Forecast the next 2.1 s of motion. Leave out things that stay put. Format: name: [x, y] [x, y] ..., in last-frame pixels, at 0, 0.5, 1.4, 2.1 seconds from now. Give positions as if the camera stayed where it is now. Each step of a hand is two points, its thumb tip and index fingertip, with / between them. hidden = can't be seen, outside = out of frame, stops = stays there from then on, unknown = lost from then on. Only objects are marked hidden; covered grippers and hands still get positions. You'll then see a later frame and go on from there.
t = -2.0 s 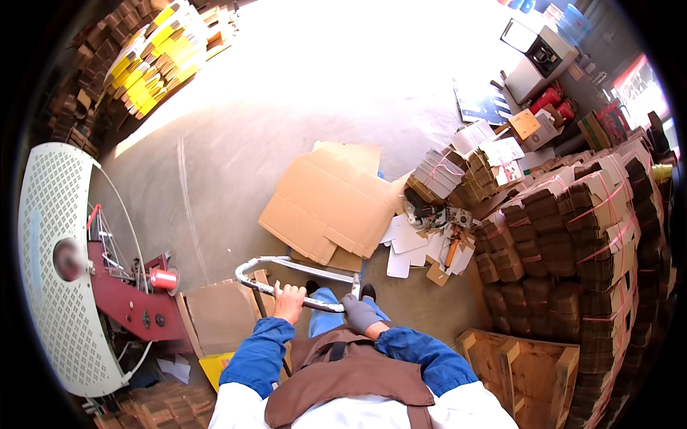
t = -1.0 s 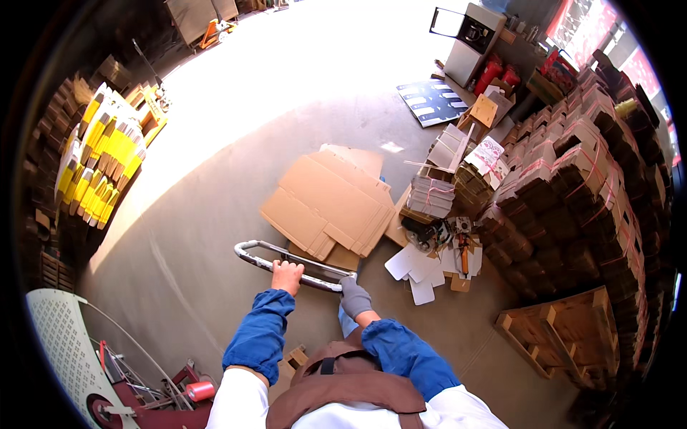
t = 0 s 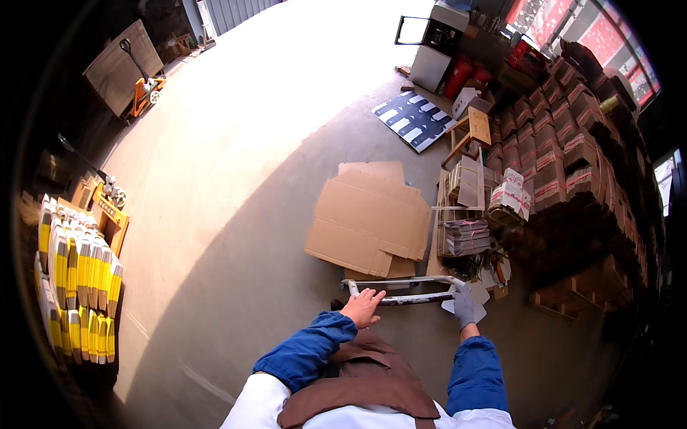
platform cart with white metal handle: [401, 287] [387, 285] stops
left hand: [378, 319]/[383, 292] [239, 247]/[234, 242] [332, 167]/[332, 160] [368, 178]/[361, 178]
right hand: [453, 295]/[455, 282] [428, 291]/[447, 288] [313, 270]/[310, 279] [329, 278]/[321, 278]

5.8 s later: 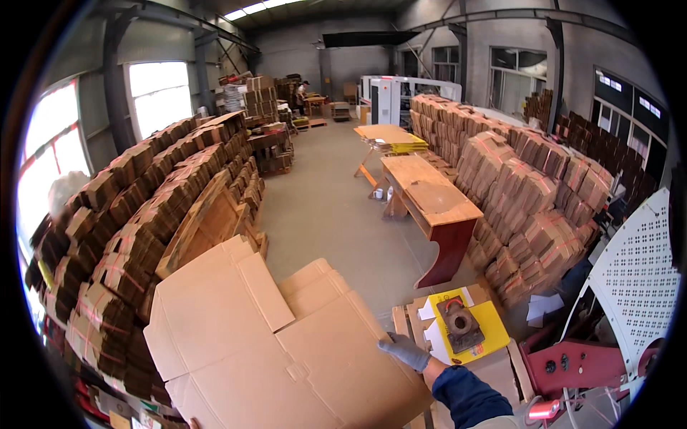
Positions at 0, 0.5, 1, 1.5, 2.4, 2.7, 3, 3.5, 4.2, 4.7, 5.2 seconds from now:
stack of flat die-cut cardboard sheets: [281, 349] [319, 242] [355, 192] [409, 190] [430, 210] [433, 215] [432, 206] [427, 201] [422, 206] [423, 205] [429, 205]
right hand: [378, 343]/[377, 338] [385, 249]/[384, 254] [405, 207]/[407, 215] [425, 208]/[426, 220] [389, 221]/[386, 228] [388, 218]/[386, 226] [390, 221]/[389, 230] [359, 251]/[358, 255] [372, 270]/[371, 274] [452, 235]/[459, 243] [465, 222]/[474, 235]

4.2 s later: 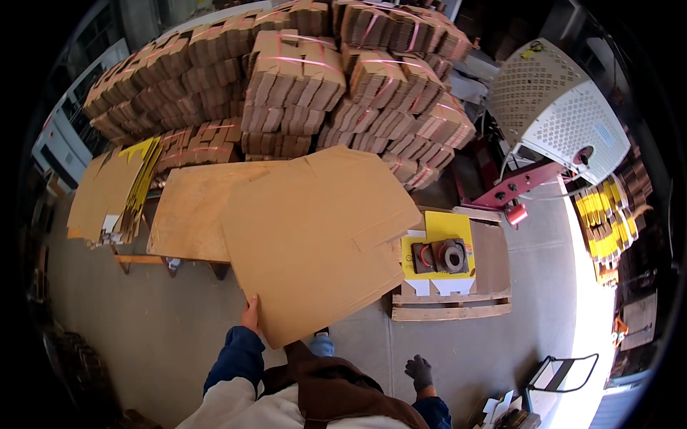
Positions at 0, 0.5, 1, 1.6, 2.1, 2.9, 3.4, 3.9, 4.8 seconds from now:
stack of flat die-cut cardboard sheets: [317, 241] [316, 238] [326, 230] [323, 233] [321, 237] [325, 248] [330, 244] [328, 240] [329, 252]
left hand: [255, 293]/[260, 294] [252, 287]/[255, 292] [245, 270]/[240, 271] [249, 273]/[249, 280] [252, 268]/[253, 278] [257, 259]/[254, 270] [267, 257]/[257, 261] [261, 260]/[252, 268] [234, 272]/[232, 266]
right hand: [420, 355]/[415, 355] [429, 237]/[434, 232] [395, 198]/[404, 196] [396, 194]/[399, 202] [407, 202]/[412, 212] [422, 210]/[420, 219] [420, 206]/[421, 211] [425, 214]/[424, 219] [423, 248]/[416, 244]

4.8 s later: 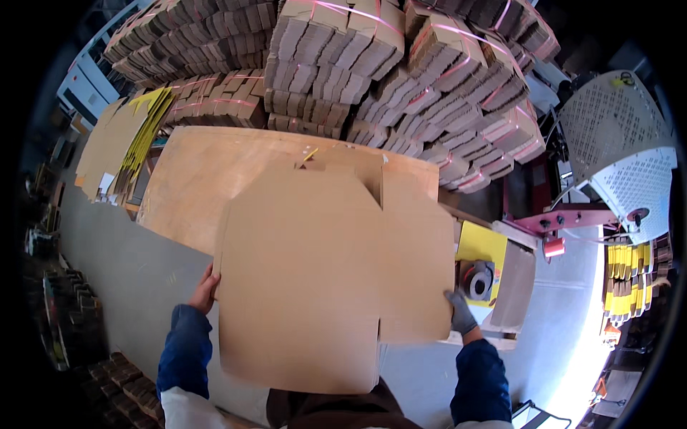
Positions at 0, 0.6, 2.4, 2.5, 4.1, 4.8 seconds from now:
stack of flat die-cut cardboard sheets: [331, 273] [299, 332] [325, 173] [329, 170] [313, 250] [304, 264]
left hand: [216, 274]/[218, 261] [164, 256]/[186, 257] [189, 179]/[208, 172] [189, 178]/[208, 171] [189, 180]/[200, 187] [183, 184]/[195, 191]
right hand: [446, 292]/[439, 282] [495, 279]/[480, 282] [502, 241]/[494, 235] [502, 242]/[494, 235] [509, 235]/[495, 242] [507, 252]/[490, 254]

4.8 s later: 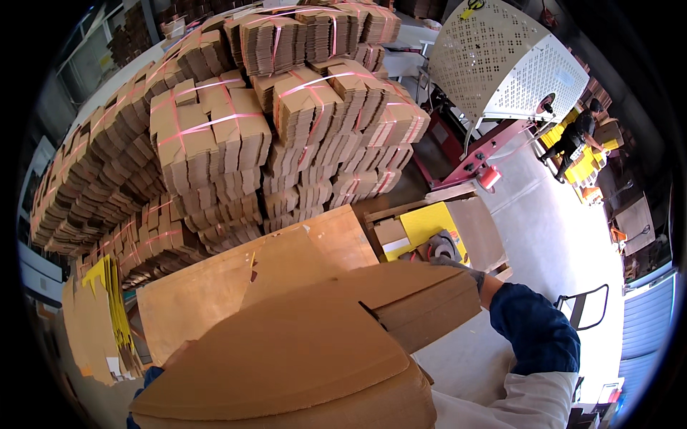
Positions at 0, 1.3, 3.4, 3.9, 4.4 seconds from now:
stack of flat die-cut cardboard sheets: [306, 343] [319, 291] hidden hidden hidden
left hand: [185, 336]/[196, 335] [229, 311]/[234, 313] [306, 414]/[302, 401] outside unknown
right hand: [437, 247]/[426, 254] [398, 268]/[404, 265] unknown

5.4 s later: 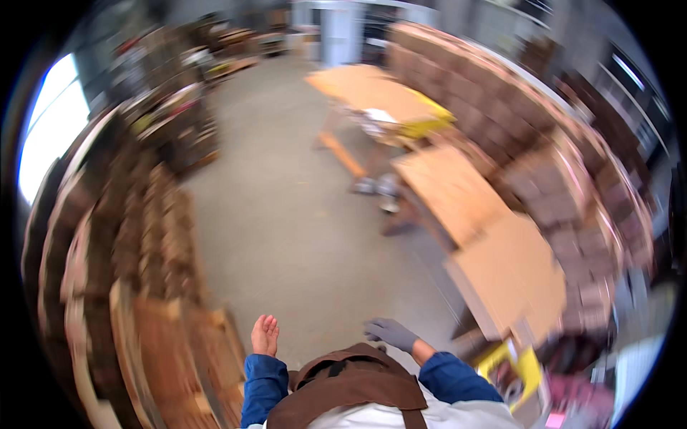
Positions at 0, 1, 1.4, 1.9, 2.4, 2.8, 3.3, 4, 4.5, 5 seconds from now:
stack of flat die-cut cardboard sheets: [510, 279] [541, 279] [544, 294] [546, 295] [564, 289] [547, 272] [547, 253] [562, 264] [545, 280] [546, 281]
left hand: [259, 319]/[264, 316] [472, 232]/[461, 232] [470, 229]/[459, 235] [473, 231]/[465, 223] [501, 277]/[511, 268] [508, 287]/[515, 278] [506, 281]/[514, 271] [500, 274]/[510, 265] [462, 228]/[450, 229] [463, 234]/[455, 239]
right hand: [370, 328]/[367, 328] [534, 347]/[533, 356] [536, 337]/[526, 344] [538, 337]/[531, 343] [541, 336]/[530, 341] [543, 352]/[538, 349] [553, 317]/[553, 330] [551, 319]/[554, 333] [537, 332]/[536, 346] [539, 332]/[535, 345]

